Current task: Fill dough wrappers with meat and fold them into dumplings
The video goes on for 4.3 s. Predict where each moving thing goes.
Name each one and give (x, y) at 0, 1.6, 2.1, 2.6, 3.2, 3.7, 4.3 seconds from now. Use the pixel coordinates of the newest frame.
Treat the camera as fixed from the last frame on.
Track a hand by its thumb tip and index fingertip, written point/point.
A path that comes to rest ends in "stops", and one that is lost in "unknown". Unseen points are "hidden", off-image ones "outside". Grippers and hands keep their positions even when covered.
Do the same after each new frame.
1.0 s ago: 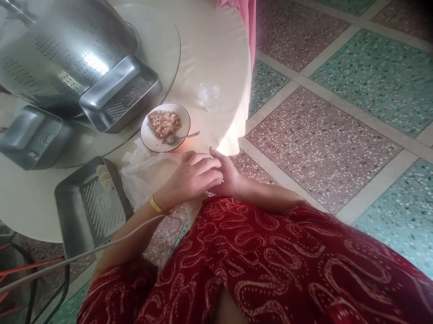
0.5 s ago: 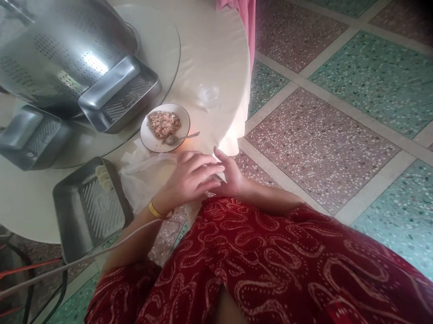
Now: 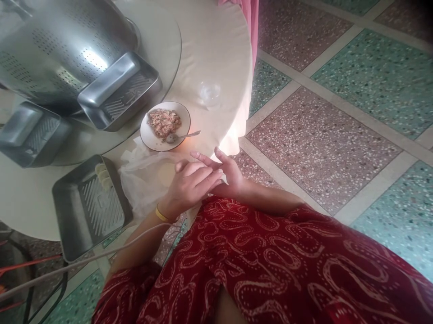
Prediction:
folded dumpling: (222, 179) (214, 182) (215, 180) (236, 175) (236, 178) (232, 177) (225, 180)
right hand: (215, 151)/(192, 155) (217, 145)/(191, 152) (223, 141)/(189, 147) (247, 136)/(216, 134) (243, 143)/(215, 144) (243, 143)/(215, 143) (232, 147)/(205, 148)

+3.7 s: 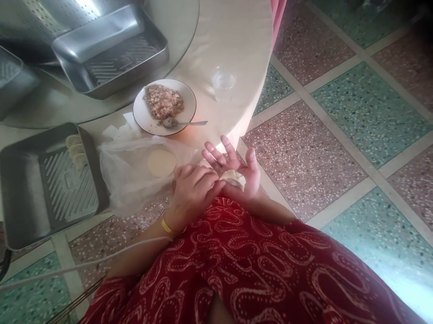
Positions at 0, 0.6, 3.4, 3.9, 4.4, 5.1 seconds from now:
folded dumpling: (233, 178) (225, 180) (224, 190) (222, 189) (216, 187) (180, 208)
left hand: (221, 181)/(216, 181) (213, 181)/(212, 179) (222, 193)/(223, 189) (217, 193)/(218, 184) (206, 190)/(205, 186) (165, 217)/(176, 209)
right hand: (251, 144)/(222, 138) (239, 146)/(209, 141) unknown

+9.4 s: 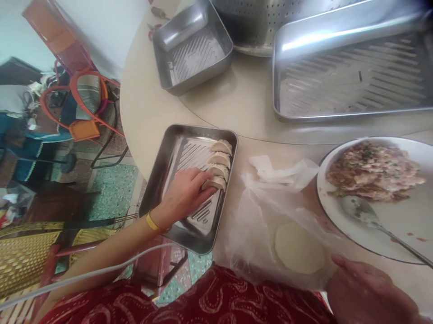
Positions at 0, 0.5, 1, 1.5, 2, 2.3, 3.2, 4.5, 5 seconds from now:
round dough wrapper: (299, 248) (299, 248) (299, 248) (299, 248) (299, 248) (299, 248) hidden (310, 243) (312, 243)
left hand: (215, 187)/(212, 180) (207, 186)/(201, 187) (209, 185)/(202, 187) (215, 183)/(207, 176) (213, 183)/(205, 175) (210, 183)/(204, 183) (297, 256)/(295, 240) (307, 262)/(298, 251) (305, 254)/(295, 250)

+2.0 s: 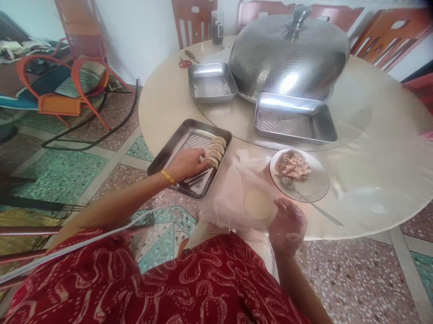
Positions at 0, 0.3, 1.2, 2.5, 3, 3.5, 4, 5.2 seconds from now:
round dough wrapper: (258, 203) (258, 203) hidden (264, 201) (265, 202) (265, 201) (261, 202) (287, 221)
left hand: (209, 161)/(202, 158) (206, 163)/(199, 165) (256, 213)/(256, 204) (261, 216)/(257, 211) (261, 211)/(255, 212) (260, 208)/(254, 210) (259, 202)/(254, 205) (275, 184)/(327, 198)
right hand: (294, 234)/(296, 211) (292, 233)/(296, 210) (276, 245)/(274, 236) (264, 225)/(261, 217) (263, 225)/(261, 218) (260, 222)/(260, 212) (262, 204)/(258, 201) (328, 243)/(319, 231)

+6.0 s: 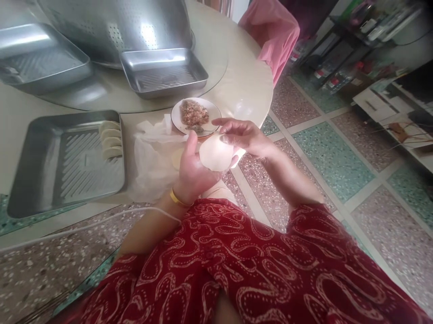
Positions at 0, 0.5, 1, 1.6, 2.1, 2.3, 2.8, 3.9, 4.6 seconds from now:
round dough wrapper: (216, 153) (208, 158) (198, 153) (193, 151) (191, 148) (189, 150) (184, 156) (186, 156) (190, 157)
metal spoon: (206, 131) (206, 131) (217, 135) (208, 123) (211, 133) (208, 140) (208, 121) (212, 130) (216, 121)
left hand: (193, 130)/(228, 132) (188, 140)/(214, 139) (186, 141)/(198, 135) (176, 138)/(195, 135) (169, 137)/(189, 129) (168, 140)/(188, 132) (165, 146)/(185, 137) (169, 146)/(186, 136) (173, 146)/(190, 139)
right hand: (220, 140)/(220, 138) (218, 140)/(216, 138) (235, 142)/(233, 130) (213, 121)/(212, 119) (221, 136)/(211, 130) (215, 144)/(207, 139) (210, 115)/(209, 119) (213, 131)/(207, 134) (223, 122)/(217, 125)

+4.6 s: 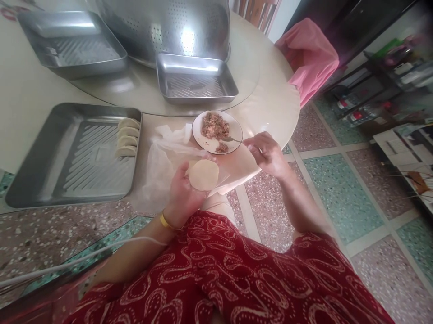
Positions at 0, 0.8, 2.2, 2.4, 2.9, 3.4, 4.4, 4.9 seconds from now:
metal spoon: (238, 141) (228, 155) (243, 168) (244, 168) (243, 173) (241, 173) (239, 173) (248, 184)
scoop of minced meat filling: (222, 148) (215, 149) (202, 170) (203, 168) (205, 171) stops
right hand: (247, 147)/(240, 148) (239, 161)/(230, 162) (267, 176)/(261, 173) (265, 175)/(264, 172) (265, 173)/(261, 176) (262, 173)/(257, 176) (262, 174)/(257, 176) (270, 196)/(264, 196)

